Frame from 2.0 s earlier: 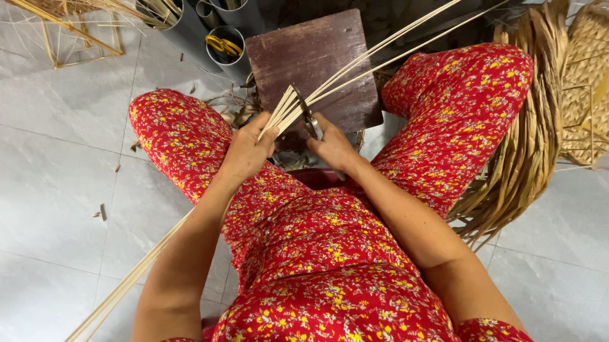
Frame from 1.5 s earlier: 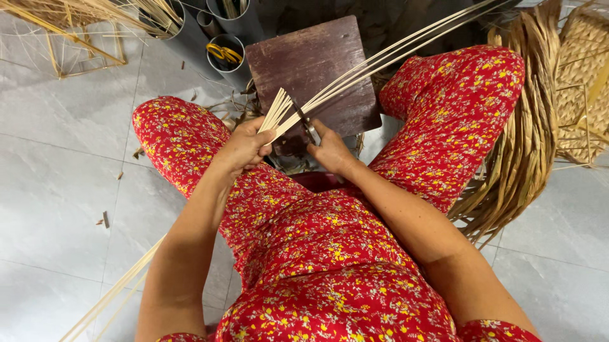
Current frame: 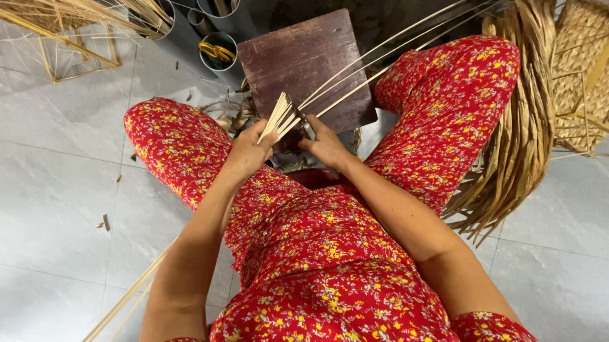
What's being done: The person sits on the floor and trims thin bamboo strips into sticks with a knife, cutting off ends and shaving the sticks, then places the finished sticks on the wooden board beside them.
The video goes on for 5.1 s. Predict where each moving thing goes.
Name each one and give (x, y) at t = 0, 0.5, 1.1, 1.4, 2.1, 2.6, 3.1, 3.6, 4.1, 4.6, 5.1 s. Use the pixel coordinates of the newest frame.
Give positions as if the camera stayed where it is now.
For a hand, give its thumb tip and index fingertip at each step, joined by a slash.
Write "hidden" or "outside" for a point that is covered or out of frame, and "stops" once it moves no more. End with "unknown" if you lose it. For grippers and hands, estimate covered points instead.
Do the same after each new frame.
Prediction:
metal pruning shears: (304, 123) (301, 127) (293, 127) (295, 127) (302, 135) (305, 132) (302, 132) (299, 139) (302, 131) (296, 141) (303, 131)
bundle of thin bamboo strips: (266, 134) (262, 132) (261, 138) (255, 145) (257, 144) (262, 142) (260, 147) (254, 154) (261, 154) (248, 154) (252, 149)
left hand: (277, 133)/(282, 132) (272, 131)/(278, 135) (268, 128)/(272, 127) (268, 127)/(270, 133) (274, 132)/(274, 135) (278, 132)/(279, 135) (273, 136)/(275, 137) (269, 141)/(269, 145) (275, 136)/(277, 141) (266, 144)/(266, 145) (270, 127)/(271, 130)
right hand: (301, 144)/(303, 120) (304, 144)/(307, 119) (293, 148)/(290, 123) (295, 147)/(292, 121) (305, 150)/(304, 128) (304, 144)/(304, 120) (302, 146)/(302, 118) (302, 149)/(301, 124) (301, 145)/(299, 120) (299, 150)/(298, 128) (299, 149)/(299, 119)

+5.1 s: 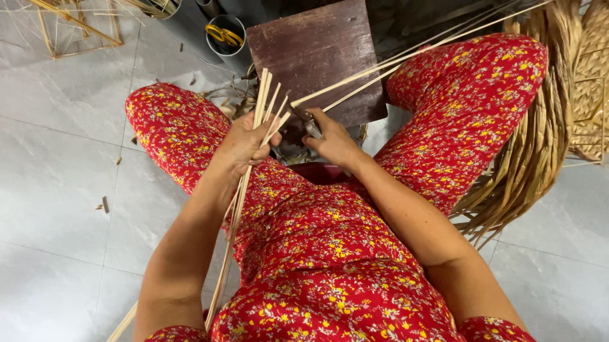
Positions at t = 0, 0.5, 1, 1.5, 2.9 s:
metal pruning shears: (308, 123) (307, 123) (305, 123) (302, 127) (285, 121)
bundle of thin bamboo strips: (256, 139) (252, 137) (250, 137) (244, 134) (233, 128)
left hand: (275, 117)/(277, 120) (273, 116)/(275, 122) (271, 117)/(272, 120) (269, 121)/(267, 124) (244, 85)/(258, 95)
right hand: (303, 140)/(305, 110) (299, 139)/(301, 112) (299, 141)/(298, 124) (302, 139)/(301, 119) (293, 127)/(309, 91)

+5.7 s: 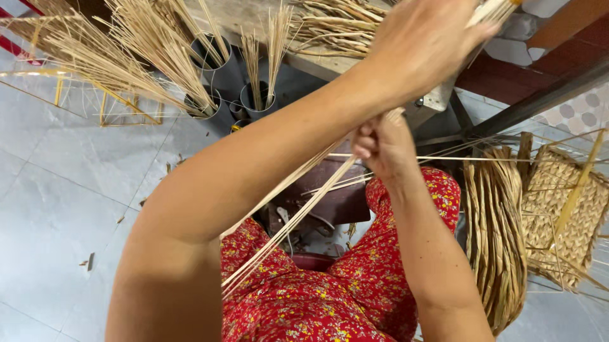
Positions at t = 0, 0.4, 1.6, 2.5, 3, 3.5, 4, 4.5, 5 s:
bundle of thin bamboo strips: (309, 204) (318, 215) (342, 225) (339, 224) (338, 224) (347, 221) (330, 193) (313, 170) (301, 168)
tied bundle of bamboo sticks: hidden (361, 131) (214, 31) (215, 39) (215, 42) hidden hidden hidden hidden
right hand: (370, 106)/(367, 113) (434, 85)/(415, 92) (433, 117)/(420, 116) (425, 122)/(413, 118) (422, 121)/(411, 119) (490, 106)/(464, 111) (583, 157)/(564, 149) (546, 199)/(548, 192) (531, 188)/(537, 181)

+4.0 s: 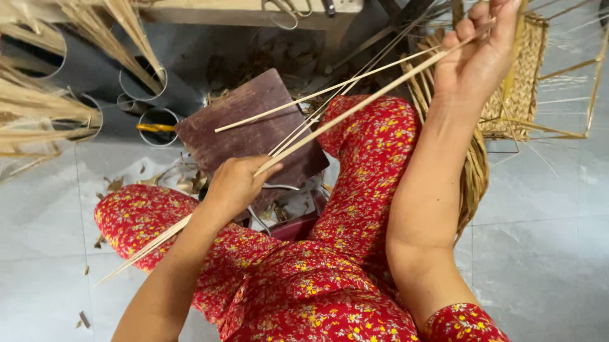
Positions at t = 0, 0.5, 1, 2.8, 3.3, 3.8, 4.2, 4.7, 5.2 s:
bundle of thin bamboo strips: (281, 157) (255, 133) (243, 135) (322, 173) (260, 120) (273, 68) (250, 57) (224, 64) (227, 77)
left hand: (276, 168)/(278, 161) (300, 117)/(279, 90) (263, 126)/(256, 118) outside unknown
right hand: (516, 8)/(496, 5) (489, 66)/(489, 57) (473, 63)/(477, 54) (261, 200)/(247, 204) (180, 205)/(173, 207) (278, 14)/(271, 26) (246, 96)/(246, 92) (247, 107)/(239, 95) (246, 116)/(235, 102)

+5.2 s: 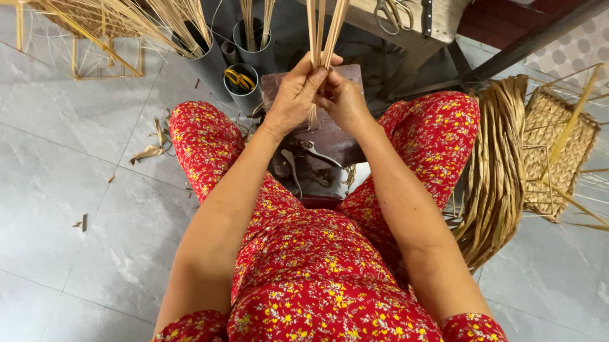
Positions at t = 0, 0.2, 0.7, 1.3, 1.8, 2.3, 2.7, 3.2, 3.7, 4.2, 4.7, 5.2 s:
bundle of thin bamboo strips: (322, 52) (323, 59) (327, 53) (316, 10) (237, 24) (257, 52) (279, 135) (273, 149) (271, 154) (268, 158) (274, 160) (275, 162)
left hand: (325, 70)/(338, 61) (329, 73)/(337, 68) (330, 63)/(334, 67) (323, 11)/(328, 23) outside (256, 64)/(258, 80) (257, 160)/(254, 159) (256, 168)/(255, 169) (255, 168)/(256, 170) (255, 169)/(255, 171) (258, 173)/(256, 174) (261, 174)/(257, 175)
right hand: (315, 96)/(313, 80) (317, 95)/(314, 83) (318, 97)/(317, 83) (289, 92)/(286, 100) (217, 196)/(215, 201) (255, 159)/(247, 155) (358, 84)/(353, 68) (351, 87)/(347, 83) (356, 86)/(352, 81) (376, 79)/(371, 74) (410, 75)/(405, 68) (408, 76)/(403, 68)

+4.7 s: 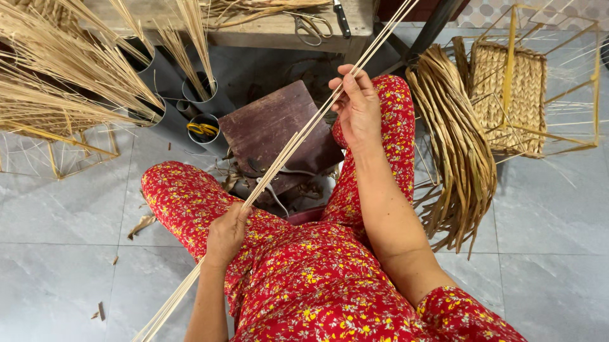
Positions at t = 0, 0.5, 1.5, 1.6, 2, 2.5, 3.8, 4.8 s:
metal pruning shears: (271, 175) (271, 175) (271, 175) (271, 175) (271, 175) (271, 175) (271, 175) (292, 159)
bundle of thin bamboo strips: (257, 192) (258, 194) (260, 193) (260, 194) (254, 197) (251, 192) (246, 170) (225, 154)
left hand: (247, 209)/(247, 211) (250, 209)/(247, 211) (256, 206)/(253, 209) (256, 205)/(252, 209) (250, 208)/(253, 210) (245, 206)/(247, 203) (257, 161)/(265, 167) (234, 149)/(239, 146)
right hand: (350, 75)/(344, 70) (348, 77)/(341, 72) (304, 123)/(298, 122) (299, 130)/(294, 127) (290, 135)/(287, 132) (280, 133)/(280, 135) (302, 151)/(301, 147) (310, 185)/(304, 157)

